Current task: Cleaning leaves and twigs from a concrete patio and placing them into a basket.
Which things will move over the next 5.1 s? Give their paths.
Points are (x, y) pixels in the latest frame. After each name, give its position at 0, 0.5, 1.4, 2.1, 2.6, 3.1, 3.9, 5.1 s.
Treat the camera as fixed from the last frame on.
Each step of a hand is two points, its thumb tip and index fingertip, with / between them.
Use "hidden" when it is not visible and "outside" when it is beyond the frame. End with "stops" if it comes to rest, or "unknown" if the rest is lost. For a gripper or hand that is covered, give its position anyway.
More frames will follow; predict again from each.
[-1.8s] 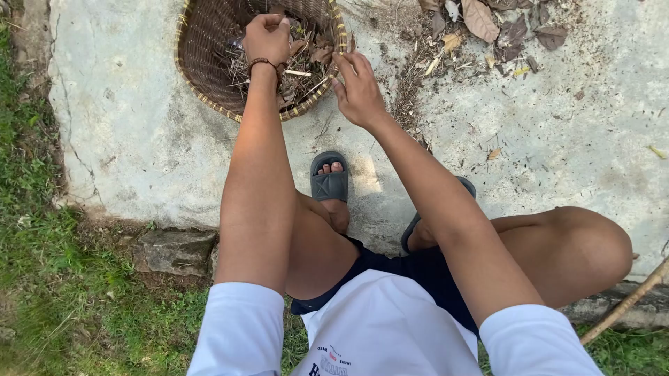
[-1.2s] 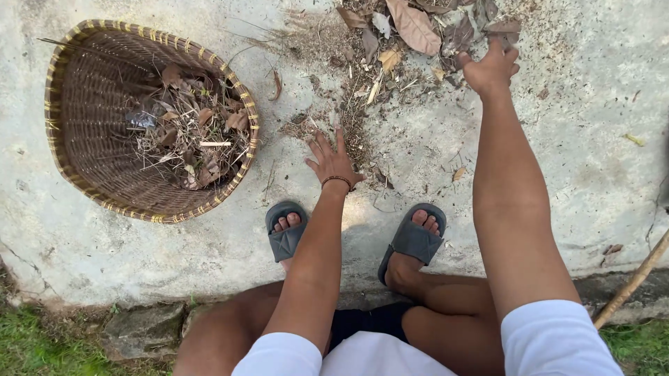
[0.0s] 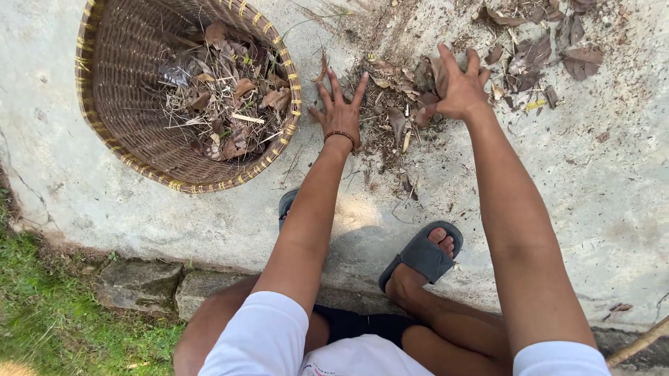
bunch of tan dry leaves: (414, 92) (397, 98) outside (275, 26) (296, 32) (378, 4) outside outside
left hand: (345, 135)/(364, 74) (383, 125)/(388, 104) (402, 61)/(405, 16) (227, 55)/(221, 23) (263, 70)/outside outside outside outside
right hand: (422, 112)/(440, 46) (401, 130)/(407, 98) (410, 51)/(411, 8) (268, 46)/(258, 1) (269, 60)/(259, 27) (336, 52)/(319, 34) outside outside

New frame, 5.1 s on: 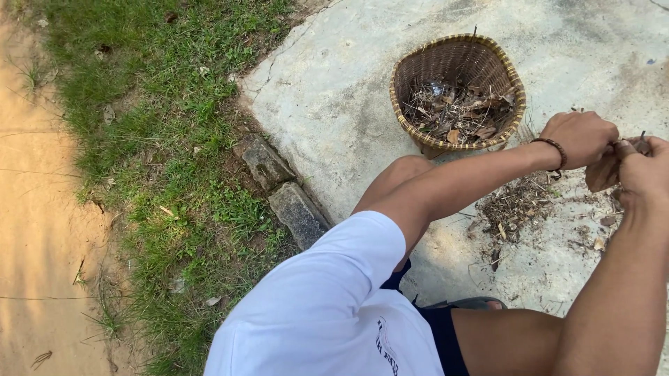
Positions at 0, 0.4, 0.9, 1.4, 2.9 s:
bunch of tan dry leaves: (608, 167) (589, 162) (570, 167) (600, 180) (571, 161)
left hand: (605, 146)/(605, 149) (600, 149)/(595, 145) (572, 147)/(569, 148) (552, 110)/(546, 114) (573, 147)/(574, 144)
right hand: (620, 140)/(626, 142) (613, 137)/(610, 138) (587, 145)/(588, 144) (621, 155)/(621, 156) (568, 157)/(566, 154)

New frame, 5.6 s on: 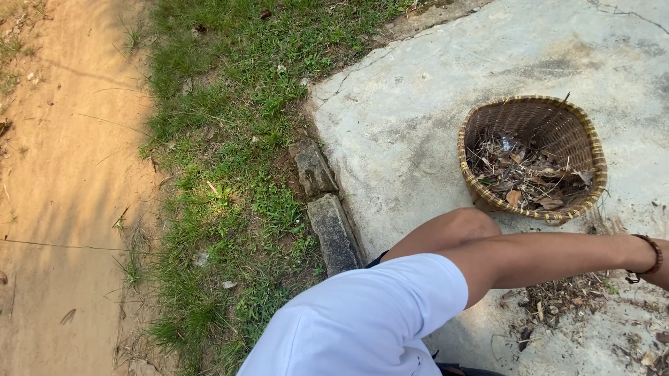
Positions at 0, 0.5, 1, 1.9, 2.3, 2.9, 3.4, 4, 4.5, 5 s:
bunch of tan dry leaves: hidden hidden outside (654, 325) (620, 322) (443, 184) (448, 169) (423, 148) stops

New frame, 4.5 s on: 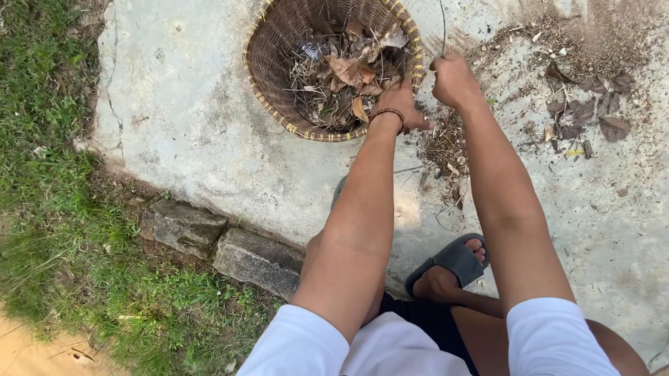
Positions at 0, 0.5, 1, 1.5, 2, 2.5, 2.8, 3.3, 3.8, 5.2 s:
clump of small twigs and dirt: (446, 144) (446, 144) (446, 144) (446, 144) (446, 144) (452, 129) (438, 146) (449, 136) (441, 133) (451, 92)
left hand: (429, 134)/(405, 82) (451, 74)/(460, 71) (238, 64)/(205, 37) (344, 111)/(352, 101) (398, 215)/(391, 159) (413, 165)/(402, 113) (408, 147)/(392, 88) (418, 164)/(421, 131) (400, 150)/(422, 117) (419, 86)/(434, 51)

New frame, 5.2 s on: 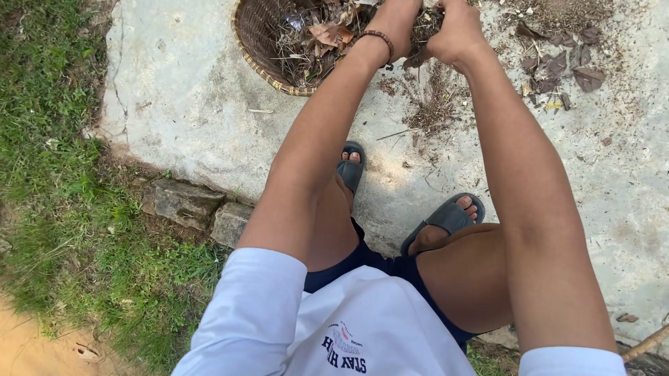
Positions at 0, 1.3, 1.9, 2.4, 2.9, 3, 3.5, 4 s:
clump of small twigs and dirt: (424, 27) (330, 37) (336, 40) (310, 65) stops
bunch of dark brown dry leaves: (558, 63) (558, 63) (558, 63) (558, 63) (558, 63) (558, 63) (543, 37) outside
left hand: (405, 49)/(416, 12) (306, 36)/(294, 26) (320, 45)/(313, 26) (374, 62)/(386, 53) (370, 182)/(370, 130) (386, 165)/(378, 120) (419, 130)/(408, 102) (438, 95)/(413, 64)
right hand: (417, 60)/(437, 13) (351, 29)/(354, 12) (362, 31)/(356, 10) (446, 66)/(450, 58) (554, 159)/(573, 142) (572, 151)/(597, 138) (541, 95)/(543, 89) (491, 88)/(488, 66)

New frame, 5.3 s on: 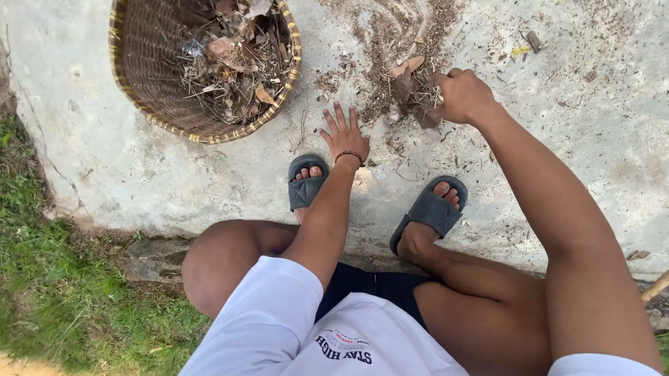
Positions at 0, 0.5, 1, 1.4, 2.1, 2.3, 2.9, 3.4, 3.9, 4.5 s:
bunch of dark brown dry leaves: (420, 94) (385, 78) (379, 88) (401, 75) (410, 84) (388, 58) (287, 2) (287, 14) (455, 85) (542, 197)
left hand: (368, 134)/(351, 102) (376, 118)/(365, 82) (381, 104)/(382, 84) (408, 47)/(410, 19) outside outside outside (315, 13)/outside outside (527, 20)/outside
right hand: (437, 110)/(432, 77) (433, 91)/(427, 44) (403, 100)/(397, 75) (433, 51)/(414, 25) outside outside outside outside outside (535, 25)/outside

